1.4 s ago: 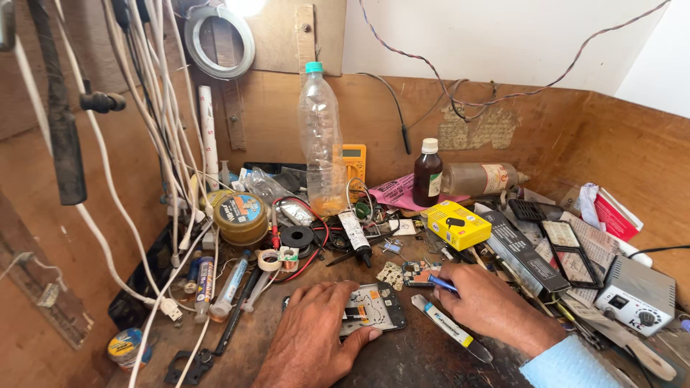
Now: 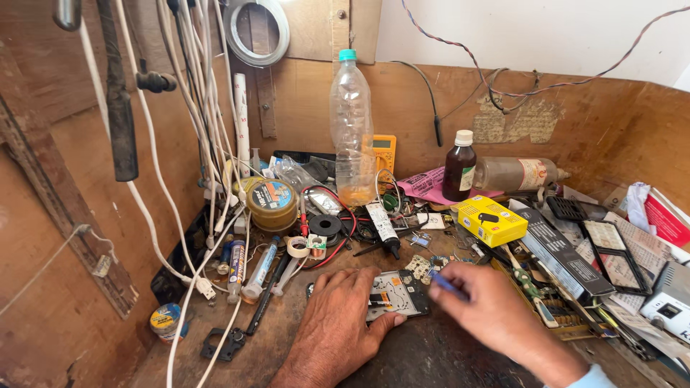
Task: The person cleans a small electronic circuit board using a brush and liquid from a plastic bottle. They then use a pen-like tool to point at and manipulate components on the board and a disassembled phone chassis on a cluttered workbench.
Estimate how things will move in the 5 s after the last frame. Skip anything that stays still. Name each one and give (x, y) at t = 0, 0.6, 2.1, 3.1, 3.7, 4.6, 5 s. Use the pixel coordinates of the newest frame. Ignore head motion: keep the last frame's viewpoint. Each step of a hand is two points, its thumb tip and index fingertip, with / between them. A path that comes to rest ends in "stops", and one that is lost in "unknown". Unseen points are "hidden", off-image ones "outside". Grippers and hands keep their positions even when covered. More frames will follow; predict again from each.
blue precision screwdriver: (448, 286) (443, 248) (431, 246) (478, 262) stops
disassembled phone chassis: (379, 295) (379, 295) (379, 295) (360, 297) (386, 275) (380, 270) (381, 270)
left hand: (400, 322)/(375, 269) (398, 324)/(376, 267) (398, 325)/(376, 276) (388, 326)/(351, 253) (364, 276)/(393, 253) (354, 287)/(381, 257) (357, 280)/(379, 257)
right hand: (432, 294)/(442, 296) (439, 250)/(444, 228) (425, 245)/(430, 207) (468, 271)/(500, 229) (462, 268)/(489, 233) stops

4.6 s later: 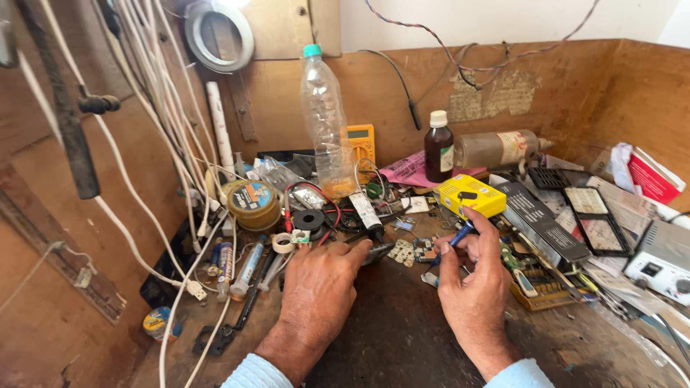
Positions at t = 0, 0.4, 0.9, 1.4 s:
disassembled phone chassis: (364, 257) (366, 256) (341, 296) (355, 283)
left hand: (342, 275)/(365, 243) (343, 269)/(363, 244) (345, 271)/(337, 253) (381, 294)/(344, 256)
right hand: (443, 244)/(467, 210) (441, 244)/(465, 210) (439, 246)/(463, 214) (436, 256)/(458, 237)

